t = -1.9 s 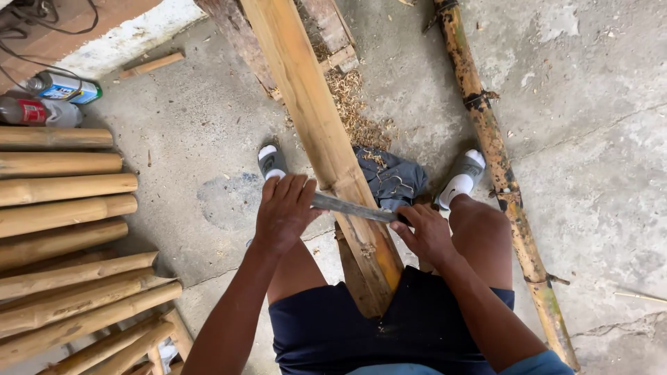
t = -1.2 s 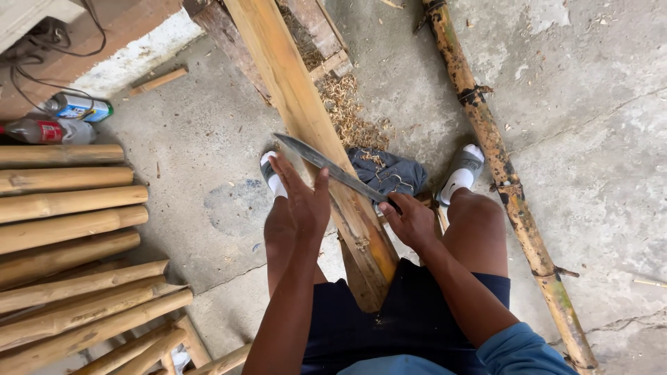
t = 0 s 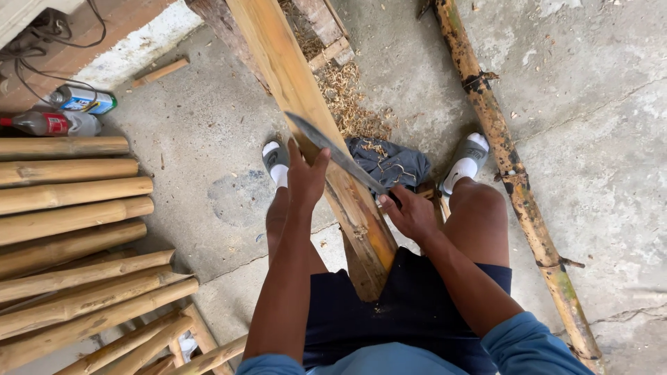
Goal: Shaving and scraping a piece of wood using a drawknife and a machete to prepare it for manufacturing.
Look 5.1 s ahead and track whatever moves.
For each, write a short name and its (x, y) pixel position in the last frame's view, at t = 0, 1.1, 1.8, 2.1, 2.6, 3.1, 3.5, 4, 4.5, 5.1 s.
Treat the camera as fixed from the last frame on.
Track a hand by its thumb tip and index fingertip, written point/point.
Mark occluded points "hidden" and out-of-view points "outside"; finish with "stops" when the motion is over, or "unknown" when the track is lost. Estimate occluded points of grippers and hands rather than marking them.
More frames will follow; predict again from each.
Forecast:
machete with dark handle: (360, 175) (397, 209) (354, 184) (334, 149) (332, 150) (332, 145) (330, 144) (332, 155) (342, 177) (332, 151)
left hand: (327, 150)/(288, 140) (351, 198)/(351, 218) (325, 198)/(309, 205) (318, 158)/(299, 169) (320, 149)/(300, 152) (322, 149)/(304, 147) (319, 153)/(305, 154) (321, 167)/(301, 167) (327, 178)/(310, 178) (321, 162)/(302, 169)
right hand: (381, 199)/(395, 202) (426, 224)/(445, 217) (384, 179)/(393, 180) (353, 143)/(361, 146) (357, 142)/(364, 148) (356, 145)/(362, 152) (355, 156)/(365, 165) (354, 157)/(359, 161) (361, 177)/(369, 175) (351, 148)/(360, 147)

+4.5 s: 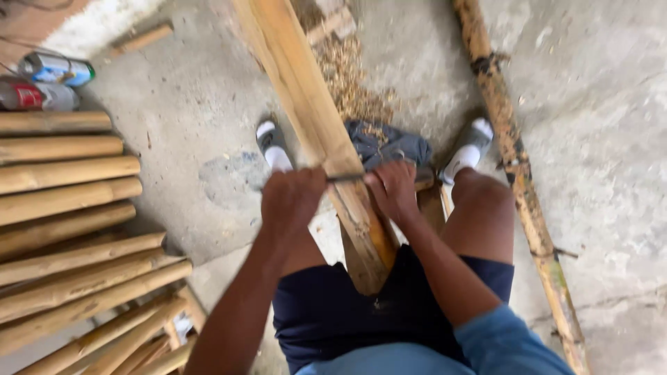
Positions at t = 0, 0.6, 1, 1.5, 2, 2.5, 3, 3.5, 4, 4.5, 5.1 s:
machete with dark handle: (345, 178) (334, 150) (336, 142) (350, 152) (349, 165) (352, 168) (352, 150) (350, 151) (354, 161) (349, 155) (349, 158)
left hand: (330, 180)/(312, 181) (323, 163)/(303, 170) (324, 156)/(307, 161) (333, 158)/(320, 161) (334, 172)/(314, 176) (333, 179)/(314, 183) (330, 159)/(315, 166) (338, 161)/(320, 164) (339, 169)/(324, 170) (332, 167)/(316, 167) (322, 170)/(308, 180)
right hand: (365, 177)/(373, 174) (355, 147)/(364, 145) (359, 145)/(368, 146) (370, 150)/(375, 153) (370, 161)/(377, 160) (373, 163)/(380, 159) (370, 149)/(380, 146) (372, 148)/(379, 140) (374, 160)/(382, 151) (369, 152)/(377, 148) (360, 157)/(372, 153)

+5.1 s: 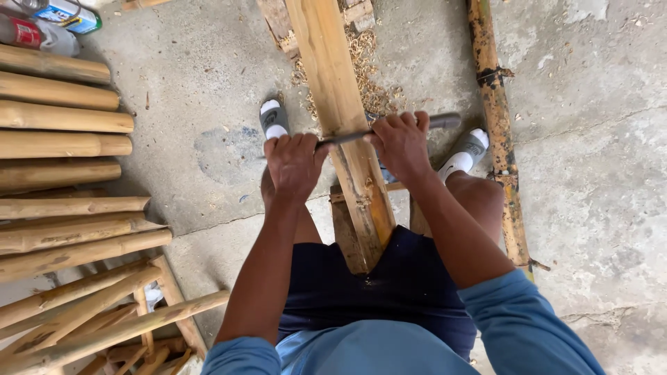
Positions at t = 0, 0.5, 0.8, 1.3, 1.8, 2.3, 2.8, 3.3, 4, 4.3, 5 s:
machete with dark handle: (356, 135) (359, 135) (366, 170) (354, 131) (352, 135) (358, 149) (362, 154) (366, 181) (367, 165) (367, 146) (408, 190)
left hand: (329, 143)/(314, 152) (342, 144)/(325, 141) (349, 177)/(334, 179) (330, 137)/(312, 139) (331, 141)/(310, 146) (340, 153)/(321, 156) (342, 154)/(330, 156) (347, 179)/(333, 182) (343, 173)/(326, 180) (339, 154)/(321, 163) (350, 200)/(342, 186)
right hand: (367, 136)/(378, 135) (375, 136)/(386, 134) (385, 168)/(392, 166) (371, 134)/(379, 134) (374, 141)/(378, 143) (378, 152)/(383, 154) (383, 157)/(387, 158) (384, 179)/(389, 178) (389, 166)/(394, 163) (386, 144)/(390, 141) (414, 201)/(428, 194)

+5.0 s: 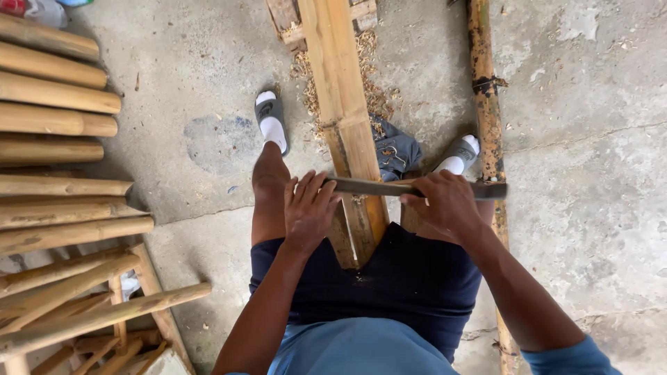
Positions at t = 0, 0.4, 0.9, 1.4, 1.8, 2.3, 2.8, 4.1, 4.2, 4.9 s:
machete with dark handle: (396, 189) (436, 214) (446, 203) (437, 177) (439, 171) (436, 178) (448, 206) (444, 193) (456, 207) (437, 182)
left hand: (338, 196)/(331, 182) (381, 217)/(366, 186) (394, 211)/(369, 173) (385, 181)/(361, 143) (387, 181)/(361, 137) (385, 187)/(363, 138) (392, 221)/(369, 173) (392, 209)/(363, 159) (396, 230)/(370, 180) (388, 192)/(359, 144)
right hand: (401, 199)/(415, 193) (440, 229)/(460, 230) (441, 214)/(465, 217) (438, 192)/(461, 200) (439, 185)/(464, 193) (431, 190)/(453, 197) (443, 219)/(470, 226) (440, 202)/(457, 207) (451, 221)/(478, 229) (430, 192)/(448, 187)

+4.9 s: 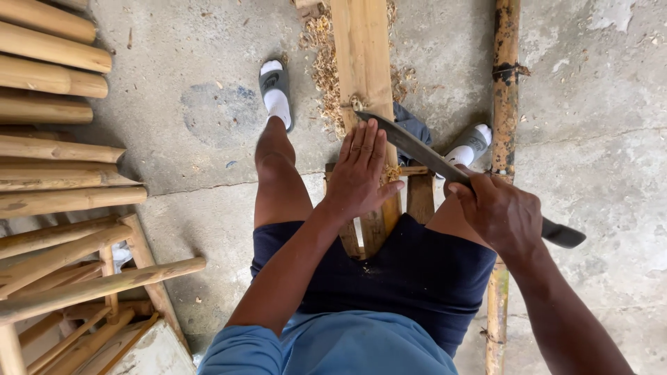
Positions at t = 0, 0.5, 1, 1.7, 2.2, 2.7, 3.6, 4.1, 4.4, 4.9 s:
machete with dark handle: (459, 177) (467, 204) (465, 185) (468, 187) (464, 176) (476, 190) (476, 190) (487, 198) (484, 173) (490, 191)
left hand: (404, 184)/(378, 130) (405, 216)/(381, 165) (405, 189)/(380, 136) (401, 197)/(374, 144) (398, 181)/(372, 126) (405, 200)/(377, 145) (404, 200)/(372, 146) (408, 211)/(378, 157) (403, 179)/(372, 122) (409, 205)/(383, 150)
right hand: (451, 187)/(469, 184) (463, 214)/(490, 226) (456, 195)/(480, 201) (456, 195)/(479, 205) (452, 185)/(474, 185) (463, 202)/(490, 212) (459, 201)/(486, 204) (473, 211)/(503, 217) (463, 182)/(496, 193) (470, 200)/(482, 180)

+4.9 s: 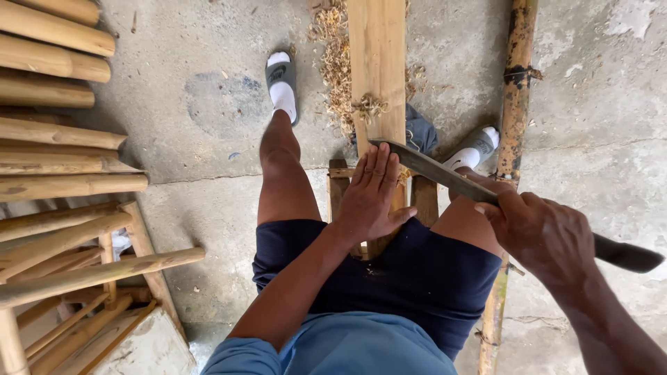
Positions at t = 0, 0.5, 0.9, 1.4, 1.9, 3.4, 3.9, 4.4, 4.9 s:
machete with dark handle: (498, 201) (479, 190) (456, 176) (450, 171) (431, 179) (419, 151) (405, 157) (418, 131) (406, 133)
left hand: (415, 211)/(391, 155) (425, 238)/(424, 203) (430, 229)/(416, 224) (431, 225)/(417, 222) (434, 224)/(421, 222) (435, 226)/(421, 224) (433, 226)/(425, 216) (433, 227)/(419, 224) (431, 230)/(416, 226)
right hand: (478, 209)/(491, 189) (464, 198)/(491, 208) (445, 181)/(470, 190) (438, 180)/(459, 178) (420, 185)/(441, 186) (417, 160)/(437, 173) (399, 164)/(421, 170) (409, 138)/(427, 154) (400, 140)/(425, 149)

